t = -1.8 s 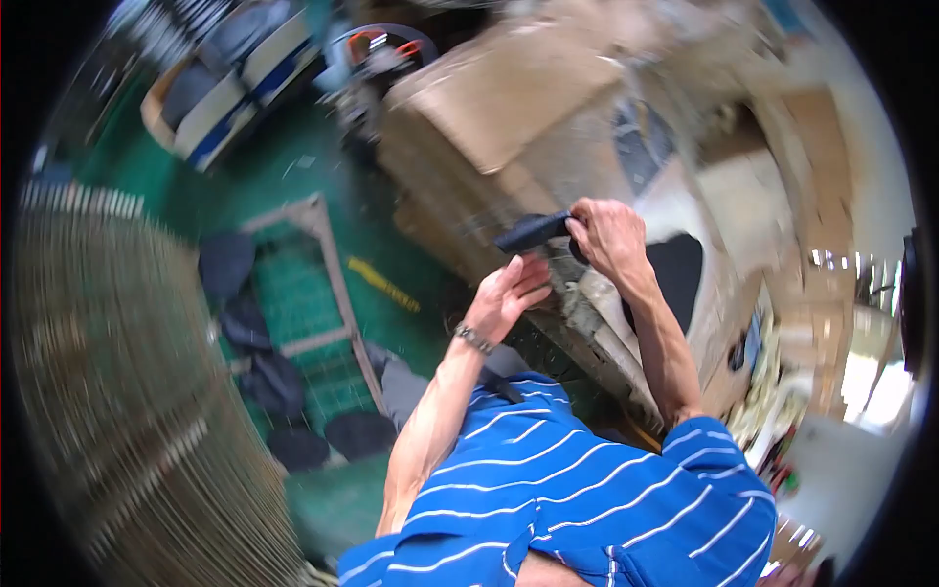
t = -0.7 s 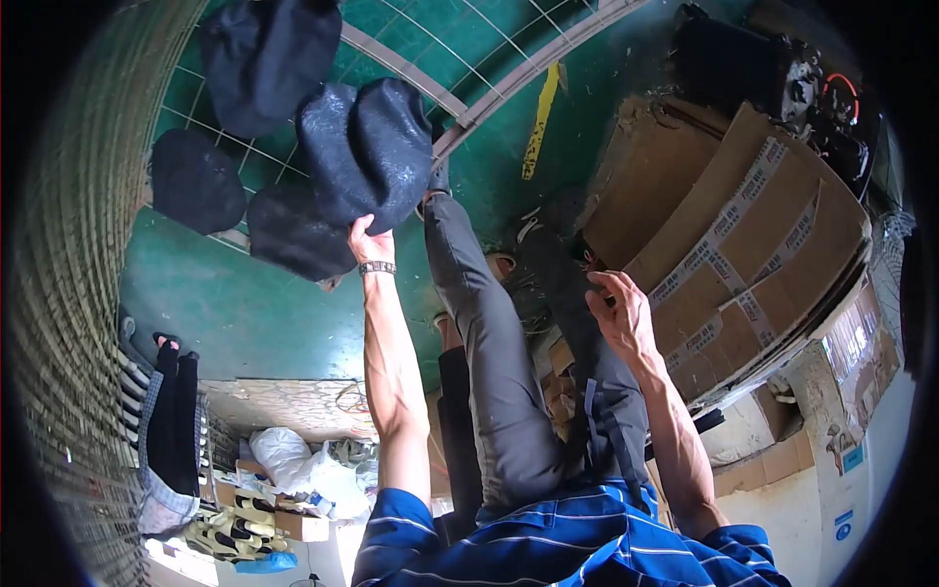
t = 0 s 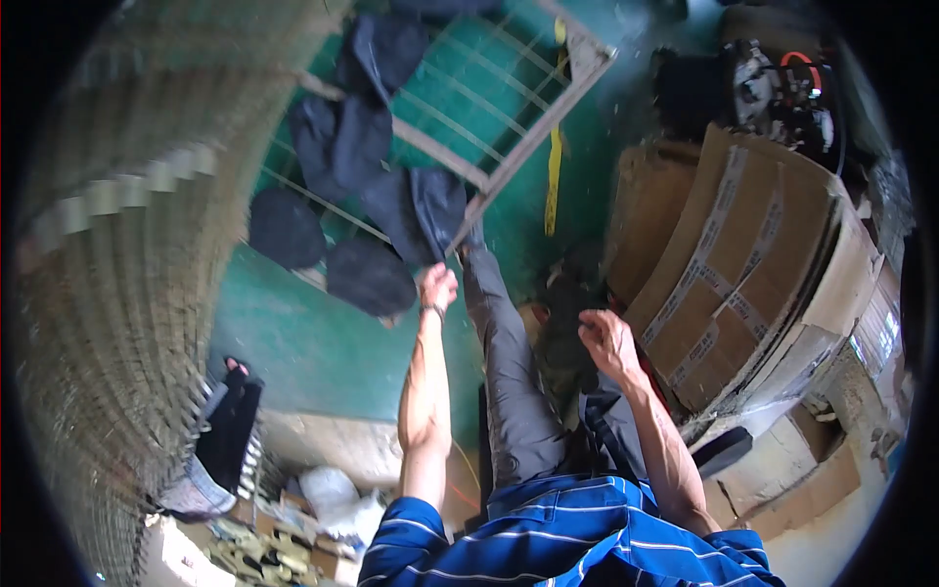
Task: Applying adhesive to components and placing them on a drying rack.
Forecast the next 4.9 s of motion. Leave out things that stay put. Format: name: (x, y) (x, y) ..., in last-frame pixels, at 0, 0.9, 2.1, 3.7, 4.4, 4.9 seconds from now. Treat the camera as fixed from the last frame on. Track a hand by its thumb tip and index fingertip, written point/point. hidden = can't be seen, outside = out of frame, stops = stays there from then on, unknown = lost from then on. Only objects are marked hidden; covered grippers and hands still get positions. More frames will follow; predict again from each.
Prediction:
black saddle cover piece: (722, 451) (722, 451) (722, 458) (460, 92) (478, 120) (478, 120)
left hand: (452, 273)/(443, 264) (524, 308)/(513, 289) (595, 294)/(583, 267) (493, 144)/(494, 136) (513, 201)/(493, 200) (505, 230)/(505, 225)
right hand: (585, 332)/(585, 318) (712, 409)/(709, 397) (709, 466)/(706, 466) (624, 252)/(627, 245) (614, 286)/(615, 279) (678, 353)/(677, 338)

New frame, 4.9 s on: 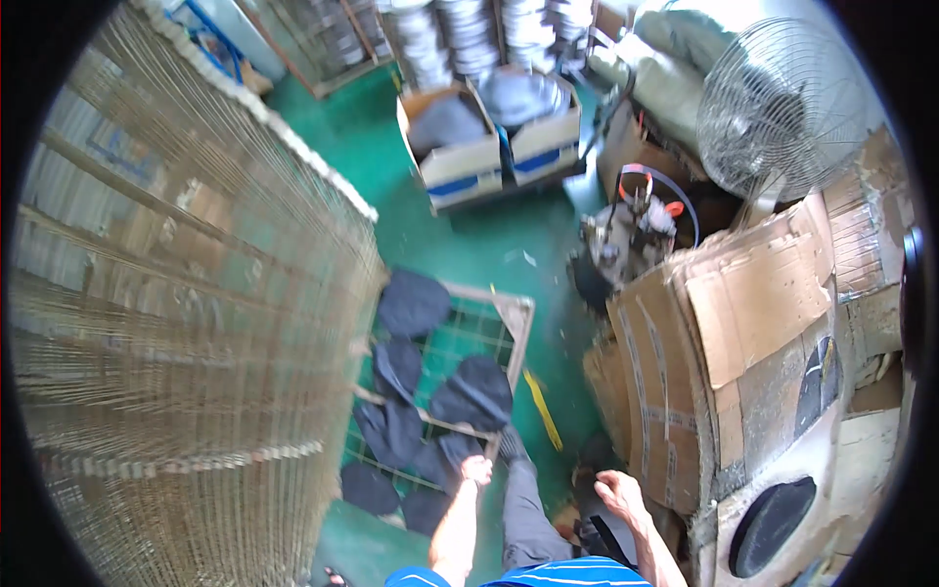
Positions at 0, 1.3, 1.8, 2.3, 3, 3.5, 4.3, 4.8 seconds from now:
black saddle cover piece: (772, 525) (772, 525) (776, 522) (820, 474) (554, 409) (496, 304) (484, 330) (482, 332)
left hand: (488, 460)/(489, 457) (542, 454)/(533, 443) (530, 464)/(520, 455) (726, 486)/(722, 482) (557, 421)/(554, 411) (482, 323)/(478, 321) (453, 353)/(453, 350) (470, 379)/(456, 373)
right hand: (597, 486)/(601, 476) (736, 527)/(733, 528) (751, 530)/(752, 534) (822, 485)/(822, 482) (578, 434)/(586, 432) (561, 338)/(563, 338) (537, 383)/(538, 384) (533, 389)/(535, 390)

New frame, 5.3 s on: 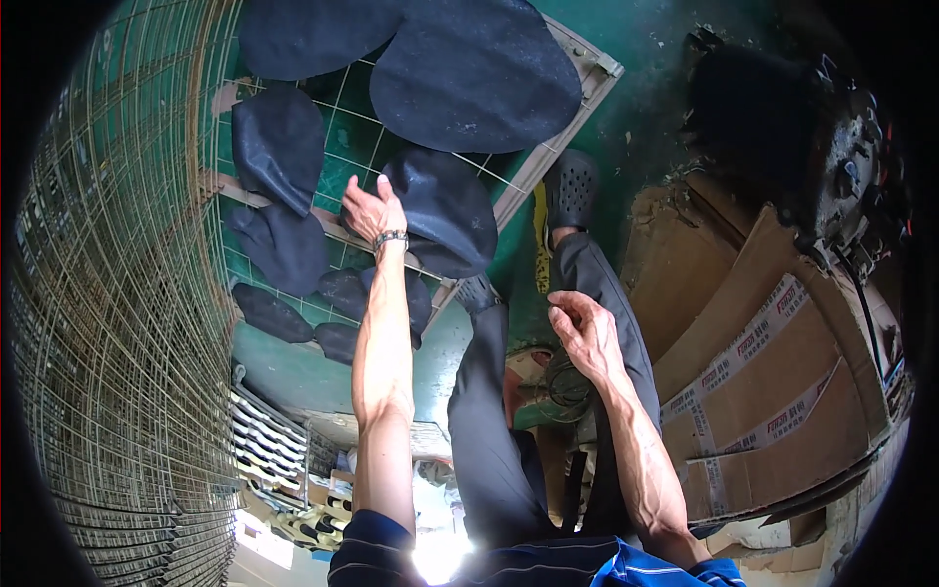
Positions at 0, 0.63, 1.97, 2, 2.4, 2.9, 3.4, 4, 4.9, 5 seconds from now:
wire mesh rack tray: hidden hidden hidden hidden (327, 303) (428, 235) stops
left hand: (384, 177)/(358, 176) (430, 153)/(416, 133) (229, 498)/(210, 503) (233, 497)/(215, 502) (403, 458)/(392, 434) (344, 438)/(344, 422) (425, 494)/(422, 470) (389, 498)/(370, 457) (442, 493)/(432, 463) (454, 495)/(447, 465)
right hand: (558, 313)/(556, 302) (553, 313)/(552, 298) (680, 503)/(681, 481) (679, 506)/(680, 484) (643, 526)/(649, 503) outside outside (660, 522)/(673, 519) (655, 543)/(666, 522) (668, 565)/(682, 546)

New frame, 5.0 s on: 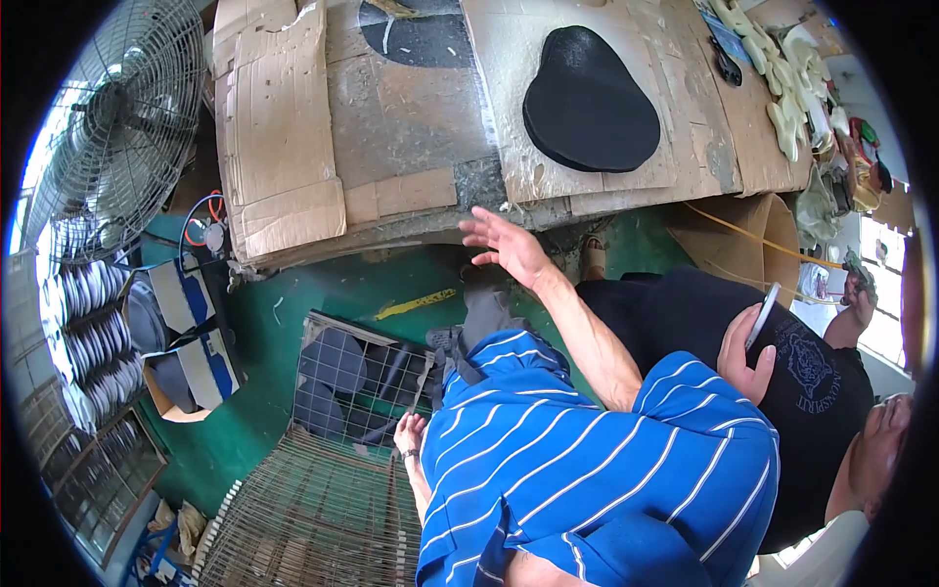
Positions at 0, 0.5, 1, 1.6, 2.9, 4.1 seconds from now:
black saddle cover piece: (588, 103) (588, 103) (588, 103) (588, 103) (588, 103) (586, 76)
left hand: (409, 414)/(406, 410) (402, 404)/(400, 400) (410, 410)/(407, 408) (412, 404)/(410, 401) (402, 395)/(399, 392) (389, 304)/(391, 301)
right hand: (495, 225)/(476, 214) (528, 204)/(478, 202) (509, 232)/(520, 207) (533, 209)/(520, 198) (517, 218)/(520, 222) (600, 68)/(602, 68)

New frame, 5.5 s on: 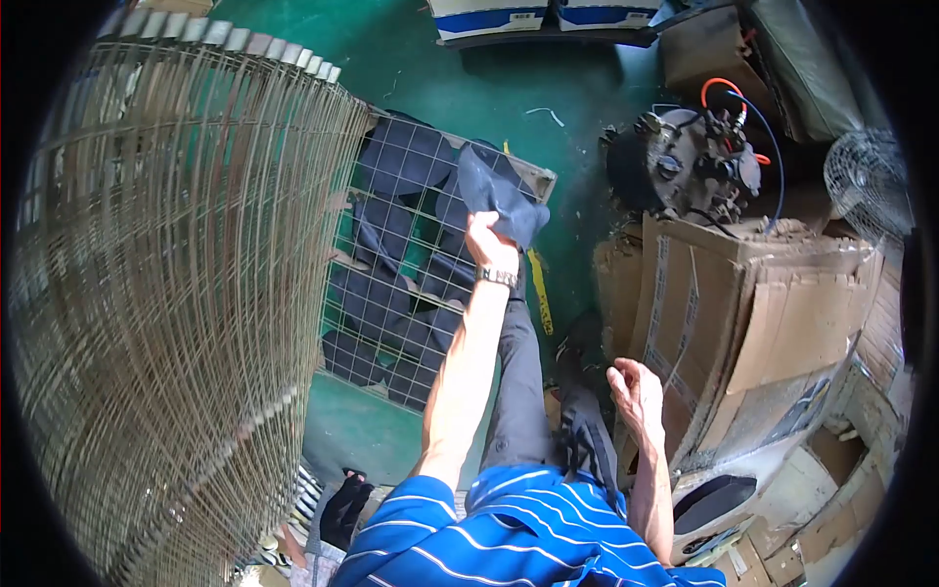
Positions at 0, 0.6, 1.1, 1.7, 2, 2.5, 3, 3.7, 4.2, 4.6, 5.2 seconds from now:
black saddle cover piece: (499, 194) (420, 151) (398, 153) stops
black saddle cover piece: (713, 502) (713, 502) (713, 502) (713, 502) (713, 502) (713, 502) (713, 502) (713, 502) (721, 506) (755, 507) (782, 480)
left hand: (492, 212)/(489, 201) (376, 175)/(378, 168) (475, 293)/(462, 278) (463, 343)/(456, 329) (189, 444)/(154, 485) (153, 394)/(124, 443) (149, 399)/(128, 445) (412, 393)/(381, 379) (504, 389)/(502, 366) (614, 412)/(617, 394) (748, 519)/(750, 507)
right hand: (614, 373)/(622, 363) (564, 356)/(568, 352) (568, 366)/(571, 361) (632, 428)/(631, 417) (627, 442)/(627, 429) (567, 404)/(578, 380) (143, 246)/(202, 168) (716, 481)/(712, 479) (706, 505)/(704, 505) (763, 521)/(762, 522) (785, 512)/(791, 511)

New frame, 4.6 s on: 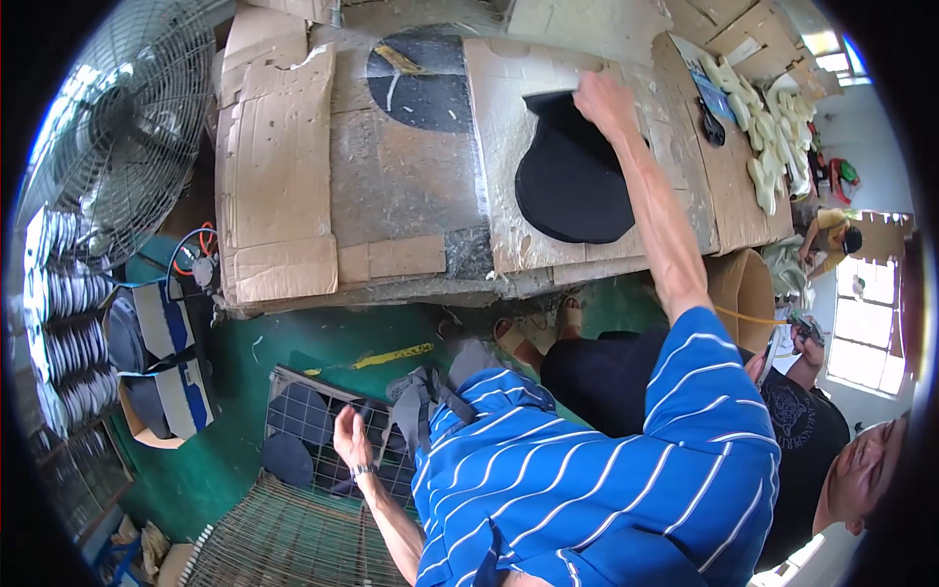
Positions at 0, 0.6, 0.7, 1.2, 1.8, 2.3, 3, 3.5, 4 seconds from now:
black saddle cover piece: (565, 117) (266, 341) (278, 422) (335, 505) (341, 493) (343, 468) (343, 479) stops
left hand: (358, 415)/(350, 406) (296, 405)/(311, 374) (280, 437)/(288, 419) (339, 511)/(341, 510) (352, 523)/(352, 520) (365, 501)/(361, 498) (372, 491)/(376, 483) (384, 474)/(393, 473) outside/(355, 572)
right hand: (584, 97)/(589, 95) (264, 358)/(262, 342) (276, 438)/(269, 430) (333, 517)/(324, 505) (307, 478)/(317, 455) (312, 442)/(314, 442) (317, 472)/(322, 456) (300, 389)/(306, 379) (262, 413)/(268, 402)

